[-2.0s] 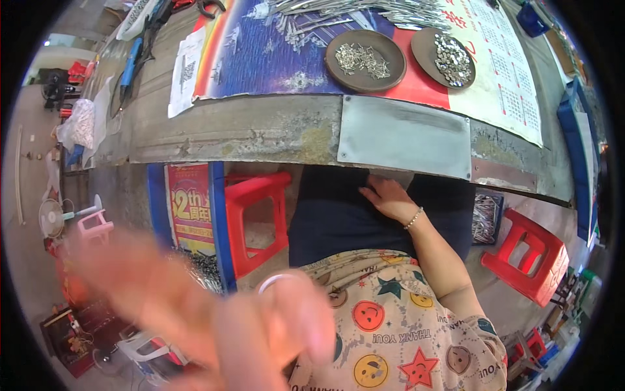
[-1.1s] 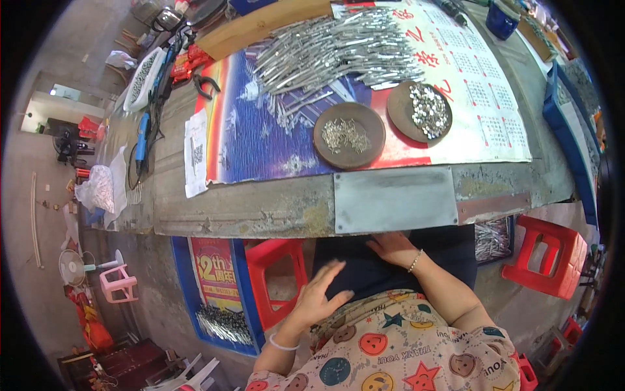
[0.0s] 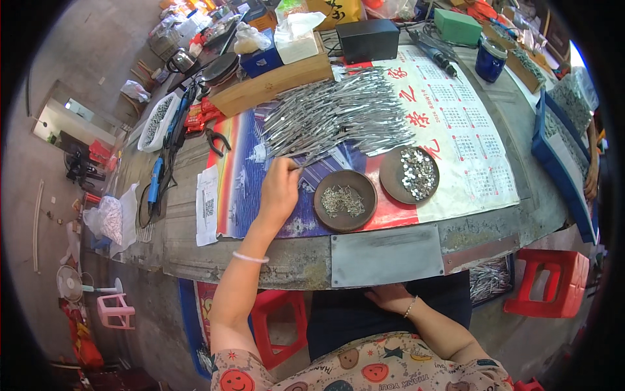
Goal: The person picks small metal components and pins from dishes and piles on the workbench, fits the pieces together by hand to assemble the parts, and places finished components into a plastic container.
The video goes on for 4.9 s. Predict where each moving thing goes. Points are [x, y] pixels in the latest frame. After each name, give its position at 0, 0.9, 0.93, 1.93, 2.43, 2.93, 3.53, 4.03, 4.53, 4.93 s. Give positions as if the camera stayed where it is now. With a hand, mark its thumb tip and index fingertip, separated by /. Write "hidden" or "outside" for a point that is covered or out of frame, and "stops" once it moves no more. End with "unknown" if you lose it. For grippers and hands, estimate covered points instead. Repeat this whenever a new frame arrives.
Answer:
slim silver metal handle: [307, 164] [352, 321] [353, 322] [363, 326] [362, 327] [362, 327] [350, 329] [354, 329] [358, 328] [361, 331]
left hand: [298, 173]/[294, 170] [354, 327]/[358, 307] [355, 330]/[361, 310] [360, 331]/[367, 318] [360, 333]/[368, 317] [360, 333]/[367, 319] [348, 332]/[354, 324] [353, 329]/[352, 321] stops
right hand: [366, 296]/[367, 282] [359, 205]/[361, 194] [358, 203]/[359, 193] [354, 194]/[357, 185] [347, 191]/[343, 186] [346, 192]/[350, 188] [345, 229]/[353, 227] [354, 323]/[365, 320] [357, 323]/[370, 320] [361, 327]/[374, 323]

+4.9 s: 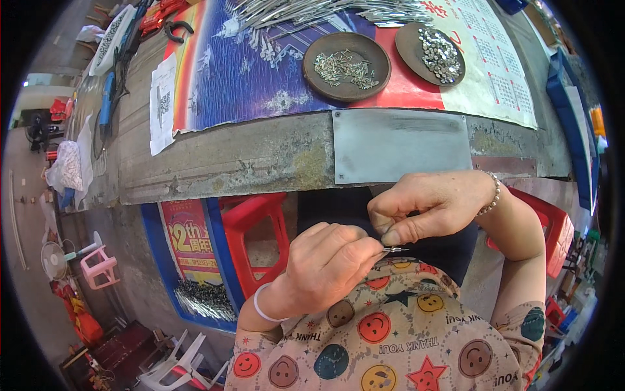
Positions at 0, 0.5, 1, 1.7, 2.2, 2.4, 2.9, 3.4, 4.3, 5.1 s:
slim silver metal handle: [385, 251] [390, 256] [387, 213] [399, 232] [403, 234] [397, 232] [404, 215] [411, 224] [424, 239] [411, 238]
tiny metal pin: [398, 249] [400, 254] [397, 208] hidden hidden hidden hidden hidden hidden hidden
small round silver cap: hidden hidden hidden hidden hidden hidden [413, 208] [417, 219] [428, 232] [416, 232]
left hand: [375, 251]/[375, 244] [377, 259]/[382, 249] [381, 219]/[391, 203] [400, 235]/[407, 221] [403, 238]/[411, 224] [399, 237]/[405, 221] [401, 221]/[409, 201] [404, 238]/[414, 218] [420, 250]/[427, 238] [407, 254]/[408, 234]
right hand: [388, 246]/[401, 239] [397, 256]/[408, 247] [418, 229]/[421, 210] [453, 90]/[452, 89] [446, 92]/[453, 84] [458, 135]/[463, 126] [417, 230]/[423, 222] [415, 232]/[427, 223] [420, 239]/[424, 232] [408, 223]/[458, 172]

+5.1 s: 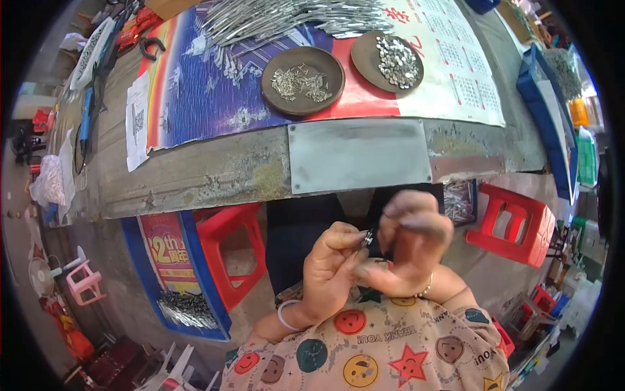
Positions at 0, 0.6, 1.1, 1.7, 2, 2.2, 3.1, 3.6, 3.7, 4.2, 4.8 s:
slim silver metal handle: [365, 242] [355, 232] [393, 151] [386, 140] [341, 142] [382, 144] [367, 228] [370, 234] [369, 233] [363, 234] [365, 224]
small round silver cap: [369, 237] [359, 227] hidden hidden hidden hidden [373, 221] [375, 226] [373, 225] [369, 222] [365, 220]
left hand: [363, 258]/[361, 239] [346, 241]/[350, 228] [384, 161]/[397, 148] [367, 144]/[383, 139] [323, 152]/[341, 144] [361, 152]/[381, 142] [361, 243]/[367, 217] [367, 251]/[364, 227] [364, 248]/[362, 225] [363, 246]/[359, 225] [362, 235]/[359, 216]
right hand: [360, 228]/[405, 178] [366, 231]/[369, 225] [332, 240]/[337, 233] [331, 233]/[334, 224] [336, 235]/[338, 225] [334, 240]/[337, 232] [371, 232]/[378, 224] [360, 233]/[375, 229] [361, 231]/[374, 229] [368, 215]/[375, 207] [369, 196]/[363, 195]

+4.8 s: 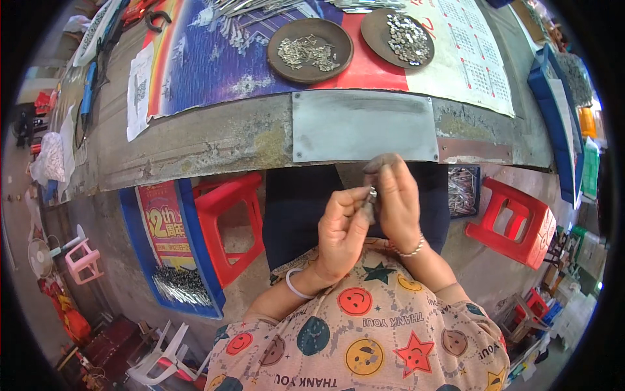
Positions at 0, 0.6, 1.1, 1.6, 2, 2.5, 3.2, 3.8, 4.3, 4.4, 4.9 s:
slim silver metal handle: [371, 197] [358, 190] [380, 210] [217, 247] [176, 290] hidden hidden hidden hidden hidden hidden
left hand: [368, 208]/[366, 189] [356, 204]/[356, 180] [373, 224]/[371, 193] [225, 256]/[220, 246] [180, 288]/[174, 284] [184, 300]/[178, 294] [277, 276]/[282, 271] [273, 264]/[272, 259] [278, 262]/[274, 257] [283, 278]/[280, 272] [285, 277]/[281, 271]
right hand: [378, 168]/[371, 168] [361, 190]/[368, 189] [390, 200]/[388, 195] [354, 205]/[341, 202] [306, 234]/[314, 224] [314, 230]/[320, 220] [319, 236]/[325, 224] [335, 233]/[341, 218] [356, 119]/[363, 103] [349, 76]/[355, 64] [330, 51]/[325, 47]

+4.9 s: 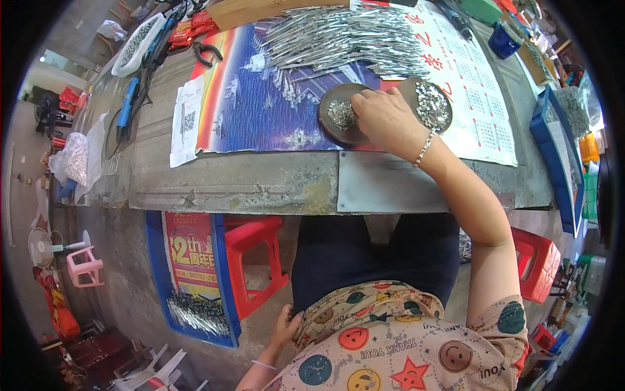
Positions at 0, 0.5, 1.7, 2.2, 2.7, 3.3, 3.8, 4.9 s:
slim silver metal handle: [316, 76] [316, 76] [349, 156] [382, 252] [383, 254] [380, 245] [392, 244] [411, 247]
left hand: [302, 315]/[298, 309] [290, 298]/[286, 291] [344, 160]/[345, 153] [364, 260]/[373, 248] [366, 260]/[376, 251] [366, 254]/[375, 243] [378, 257]/[389, 245] [398, 258]/[408, 247]
right hand: [366, 116]/[363, 111] [361, 112]/[363, 106] [369, 118]/[372, 114] [392, 241]/[390, 243] [387, 251]/[387, 246] [388, 250]/[394, 243] [402, 251]/[409, 243] [417, 256]/[424, 247]

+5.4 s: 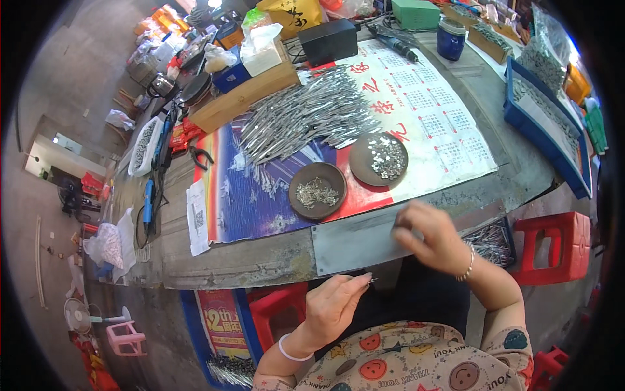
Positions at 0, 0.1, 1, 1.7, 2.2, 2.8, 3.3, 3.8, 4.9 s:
slim silver metal handle: [366, 282] [366, 286] [366, 297] [362, 291] [355, 289] [360, 286] [363, 288] [371, 300] [372, 299]
left hand: [362, 287]/[368, 277] [363, 290]/[368, 280] [369, 302]/[371, 289] [360, 297]/[359, 285] [355, 296]/[355, 282] [357, 295]/[359, 279] [364, 303]/[364, 285] [373, 313]/[372, 298] [373, 309]/[371, 299]
right hand: [398, 239]/[403, 232] [404, 209]/[408, 201] [387, 247]/[390, 240] [381, 296]/[384, 290] [373, 296]/[375, 287] [366, 296]/[368, 287] [366, 296]/[369, 288] [371, 307]/[378, 296] [363, 299]/[373, 299]

